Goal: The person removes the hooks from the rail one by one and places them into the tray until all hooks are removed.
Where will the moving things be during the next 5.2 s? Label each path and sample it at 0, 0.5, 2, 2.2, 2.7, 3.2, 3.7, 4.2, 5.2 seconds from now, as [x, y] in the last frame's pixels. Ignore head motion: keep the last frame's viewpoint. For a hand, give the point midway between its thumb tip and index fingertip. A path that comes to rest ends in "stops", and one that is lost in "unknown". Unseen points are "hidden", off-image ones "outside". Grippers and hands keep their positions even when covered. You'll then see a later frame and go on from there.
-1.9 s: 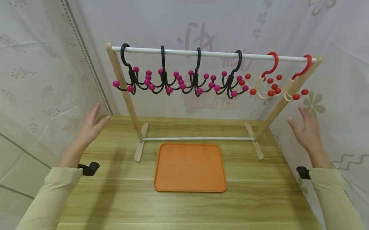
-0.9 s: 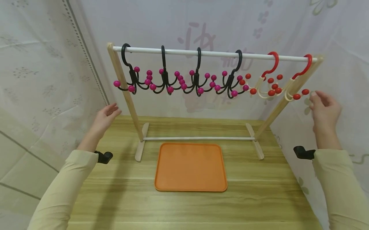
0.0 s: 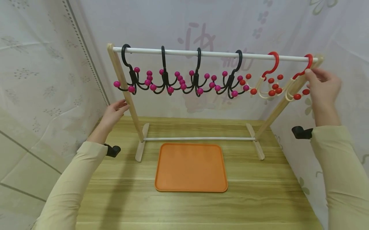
cream multi-prong hanger with red hook and beads: [292, 83] [293, 83] [302, 79] [304, 78] [306, 83] [296, 98] [275, 116] [252, 129] [207, 145]
right hand: [307, 67] [302, 67] [322, 57] [326, 55] [331, 64] [315, 83] [287, 103] [259, 117] [210, 136]

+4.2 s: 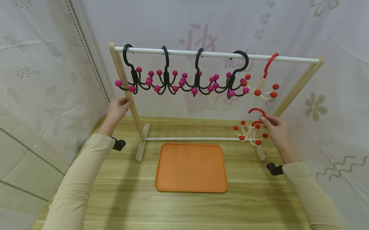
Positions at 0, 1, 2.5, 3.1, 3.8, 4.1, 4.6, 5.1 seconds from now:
cream multi-prong hanger with red hook and beads: [252, 129] [207, 145] [174, 151] stops
right hand: [259, 117] [210, 136] [174, 142] [171, 141] [173, 142] [180, 137] [197, 131] [219, 117]

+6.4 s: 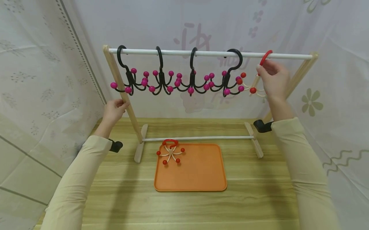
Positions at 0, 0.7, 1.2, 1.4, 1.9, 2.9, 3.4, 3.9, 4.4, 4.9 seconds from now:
cream multi-prong hanger with red hook and beads: [257, 79] [257, 79] [258, 80] [257, 80] [260, 77] [268, 90] [255, 106] [237, 123] [223, 132] [214, 141]
right hand: [257, 62] [263, 62] [268, 62] [268, 62] [272, 57] [281, 75] [265, 94] [245, 113] [229, 122] [220, 132]

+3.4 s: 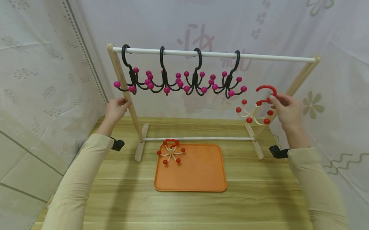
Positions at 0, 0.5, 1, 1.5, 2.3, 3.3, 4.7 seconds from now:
cream multi-prong hanger with red hook and beads: [257, 108] [238, 124] [224, 133] [214, 141] [203, 150] [191, 152] [191, 152]
right hand: [267, 96] [246, 114] [230, 123] [220, 133] [206, 141] [192, 143] [206, 131]

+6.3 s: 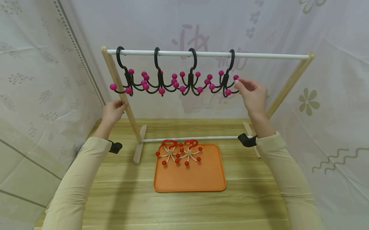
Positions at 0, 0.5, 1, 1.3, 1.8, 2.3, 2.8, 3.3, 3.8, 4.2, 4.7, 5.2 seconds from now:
black multi-prong hanger with pink beads: [225, 78] [225, 78] [225, 78] [225, 78] [225, 78] [228, 78] [232, 75] [236, 74] [235, 88] [231, 104] [224, 120] [216, 136]
right hand: [233, 80] [231, 74] [228, 66] [226, 62] [227, 61] [232, 60] [240, 57] [245, 56] [244, 72] [239, 90] [230, 109] [219, 127]

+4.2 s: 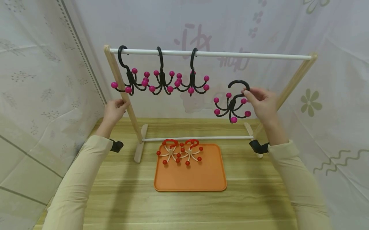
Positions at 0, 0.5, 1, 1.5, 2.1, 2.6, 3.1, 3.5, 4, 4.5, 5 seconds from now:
black multi-prong hanger with pink beads: [232, 104] [225, 120] [217, 136] [214, 145] [211, 150] stops
right hand: [240, 90] [231, 109] [220, 126] [217, 137] [213, 143] [212, 144] [212, 145] [216, 141] [222, 128] [223, 110] [219, 92]

